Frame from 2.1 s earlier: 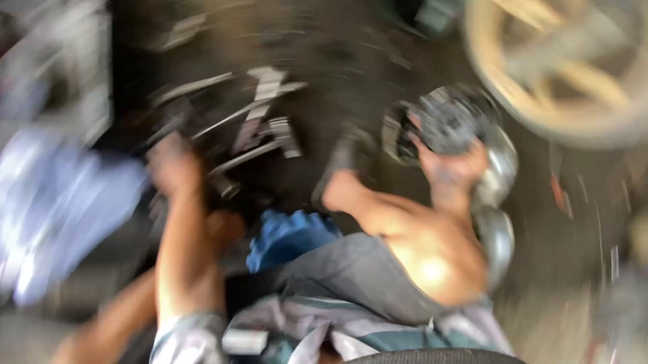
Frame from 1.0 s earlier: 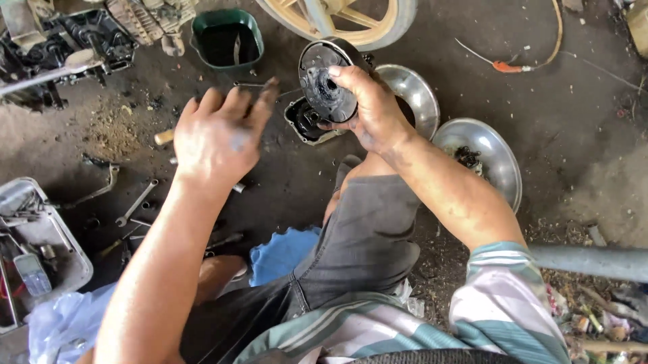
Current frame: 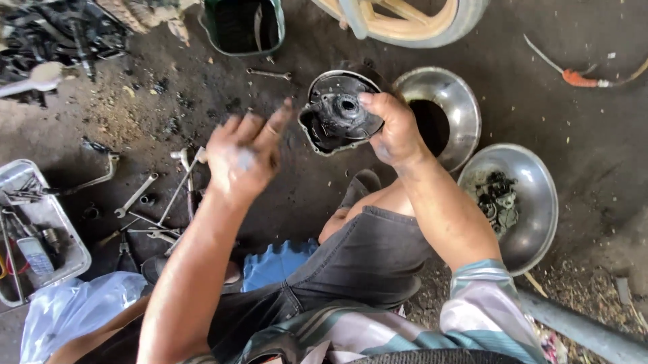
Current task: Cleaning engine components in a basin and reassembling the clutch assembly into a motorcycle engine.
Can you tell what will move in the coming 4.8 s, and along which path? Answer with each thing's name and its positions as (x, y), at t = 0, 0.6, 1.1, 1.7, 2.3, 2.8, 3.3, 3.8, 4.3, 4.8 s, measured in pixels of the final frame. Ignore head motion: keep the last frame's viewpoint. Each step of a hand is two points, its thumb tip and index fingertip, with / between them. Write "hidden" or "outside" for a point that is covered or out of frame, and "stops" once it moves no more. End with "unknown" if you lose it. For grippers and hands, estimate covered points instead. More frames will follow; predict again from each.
round metal clutch assembly: (344, 103) (369, 90) (371, 82) (367, 81) (381, 70) (482, 57) (371, 62) (368, 86) (354, 93) (357, 85)
knife with wooden handle: (258, 131) (317, 119) (315, 117) (345, 136) (283, 95) (354, 35) (332, 74) (315, 108) (300, 117) (309, 130)
left hand: (270, 129)/(292, 107) (306, 130)/(318, 107) (308, 130)/(313, 111) (338, 139)/(350, 133) (331, 92)/(336, 91) (348, 41)/(353, 22) (320, 94)/(347, 70) (304, 118)/(334, 89) (316, 113)/(337, 95) (302, 134)/(340, 111)
right hand: (362, 101)/(349, 85) (379, 111)/(368, 87) (391, 108)/(375, 75) (393, 110)/(380, 68) (417, 65)/(387, 56) (487, 75)/(460, 28) (418, 53)/(394, 45) (411, 65)/(390, 64) (398, 70)/(373, 68) (402, 86)/(375, 79)

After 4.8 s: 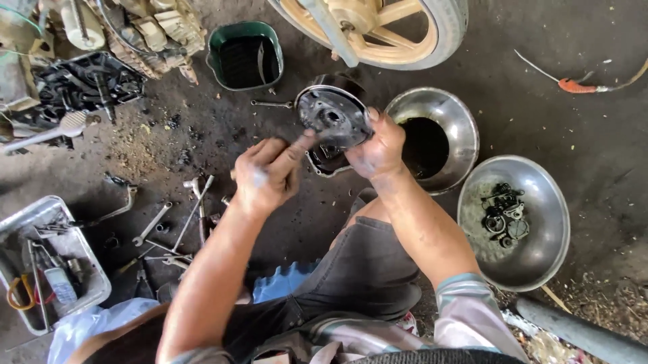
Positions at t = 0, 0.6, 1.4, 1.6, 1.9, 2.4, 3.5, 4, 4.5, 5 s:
round metal clutch assembly: (333, 111) (354, 103) (355, 107) (337, 111) (341, 112) (342, 115) (352, 111) (345, 123) (329, 120) (340, 115)
knife with wooden handle: (294, 150) (325, 153) (305, 153) (277, 163) (263, 144) (265, 151) (288, 150) (279, 149) (305, 133) (281, 145)
left hand: (289, 154)/(317, 132) (320, 165)/(324, 145) (301, 164)/(303, 143) (286, 155)/(304, 131) (311, 124)/(286, 126) (289, 140)/(302, 125) (291, 159)/(316, 134) (286, 150)/(313, 136) (306, 142)/(318, 113) (290, 145)/(300, 119)
right hand: (372, 109)/(347, 105) (383, 127)/(362, 86) (395, 108)/(370, 87) (371, 89)/(351, 97) (368, 103)/(354, 99) (369, 105)/(348, 98) (387, 96)/(369, 95) (373, 106)/(365, 115) (366, 103)/(341, 105) (381, 95)/(353, 92)

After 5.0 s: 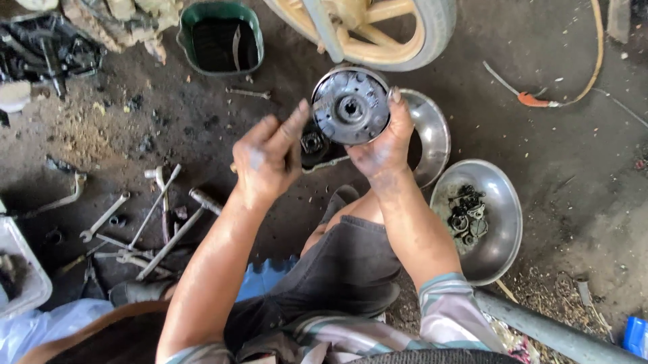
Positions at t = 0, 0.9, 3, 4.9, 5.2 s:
round metal clutch assembly: (350, 105) (352, 103) (393, 89) (456, 154) (492, 190)
knife with wooden handle: (283, 131) (301, 137) (204, 140) (277, 170) (277, 170)
plastic oil bottle with red cap: hidden hidden hidden (59, 355) (58, 251)
left hand: (291, 131)/(310, 105) (311, 140)/(329, 109) (206, 150)/(192, 129) (163, 219)/(158, 243) (183, 205)/(143, 208)
right hand: (399, 90)/(367, 82) (388, 98)/(368, 84) (419, 93)/(410, 84) (478, 152)/(479, 146) (525, 183)/(522, 179)

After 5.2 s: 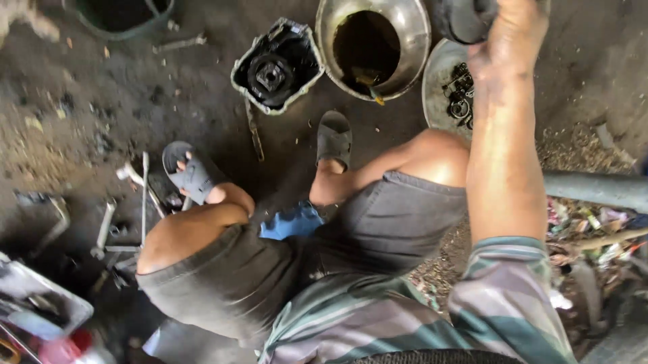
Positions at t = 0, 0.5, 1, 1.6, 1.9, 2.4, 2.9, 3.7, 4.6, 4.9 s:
round metal clutch assembly: (471, 17) outside (380, 20) (378, 24) (386, 11) (363, 30) (369, 29) (386, 22) (381, 19) (369, 31)
plastic oil bottle with red cap: (86, 352) (340, 4) outside outside outside outside outside outside outside outside
left hand: (172, 246)/(139, 271) (290, 53)/outside outside outside outside outside outside (390, 13)/outside outside outside
right hand: outside outside (392, 10)/(390, 4) (388, 14)/(391, 5) (374, 19)/(404, 1) (381, 22)/(373, 24) (370, 20)/(381, 17) (374, 28)/(398, 13) (370, 35)/(395, 14) (378, 30)/(382, 22)

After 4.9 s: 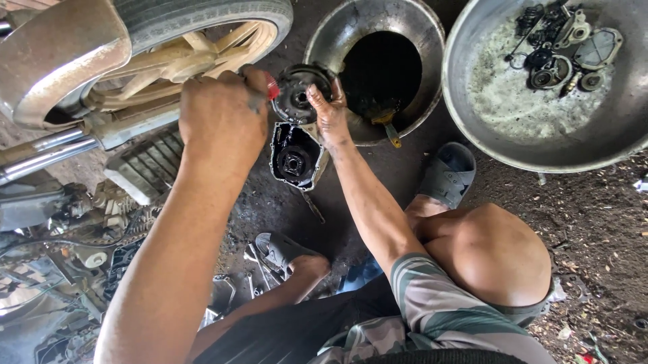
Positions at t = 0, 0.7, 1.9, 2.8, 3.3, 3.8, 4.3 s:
round metal clutch assembly: (303, 94) (318, 97) (332, 66) (407, 59) (425, 82) (402, 89) (404, 120)
plastic oil bottle with red cap: (186, 150) (196, 152) (200, 180) (219, 205) stops
cleaning brush with yellow handle: (387, 124) (387, 124) (387, 124) (387, 124) (379, 134) (353, 67) (369, 73)
left hand: (255, 92)/(235, 85) (271, 115)/(263, 98) (219, 191)/(196, 188) (314, 229)/(285, 215) (385, 156)/(391, 144) (374, 80)/(369, 66) (383, 84)/(390, 69)
right hand: (308, 90)/(316, 71) (324, 78)/(316, 91) (361, 46)/(333, 36) (434, 37)/(418, 36) (451, 72)/(441, 72) (400, 105)/(407, 86) (402, 118)/(415, 99)

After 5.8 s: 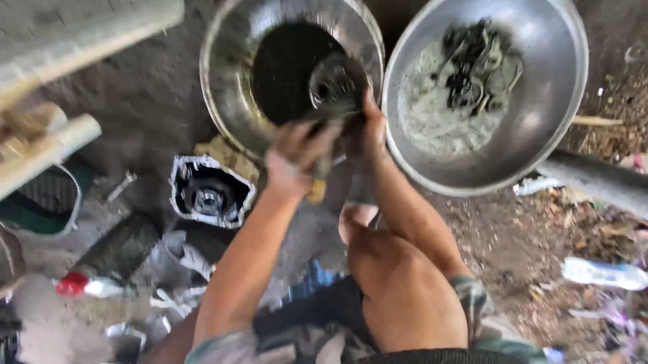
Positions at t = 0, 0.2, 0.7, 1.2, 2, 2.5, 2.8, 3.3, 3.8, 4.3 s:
round metal clutch assembly: (338, 89) (334, 92) (325, 113) (333, 107) (339, 103) (331, 100) (352, 107) (289, 138) (290, 141) (301, 133)
plastic oil bottle with red cap: (113, 258) (113, 258) (113, 258) (113, 258) (113, 258) (113, 258) (113, 258) (103, 277) (152, 226) (177, 216)
cleaning brush with yellow handle: (322, 162) (277, 136) (289, 90) (244, 98) (305, 147) (247, 134) (248, 100) stops
left hand: (323, 147)/(330, 123) (292, 138)/(281, 145) (307, 97)/(282, 103) (275, 104)/(270, 92) (328, 144)/(320, 137) (279, 149)/(242, 140) (146, 275)/(128, 284) (128, 275)/(82, 285) (194, 208)/(186, 155) (234, 184)/(232, 138)
right hand: (371, 90)/(356, 80) (350, 104)/(354, 90) (316, 141)/(327, 119) (347, 128)/(358, 105) (359, 108)/(363, 108) (355, 115)/(353, 117) (343, 120)/(351, 97) (292, 148)/(300, 121) (295, 146)/(293, 127) (292, 137)/(294, 115)

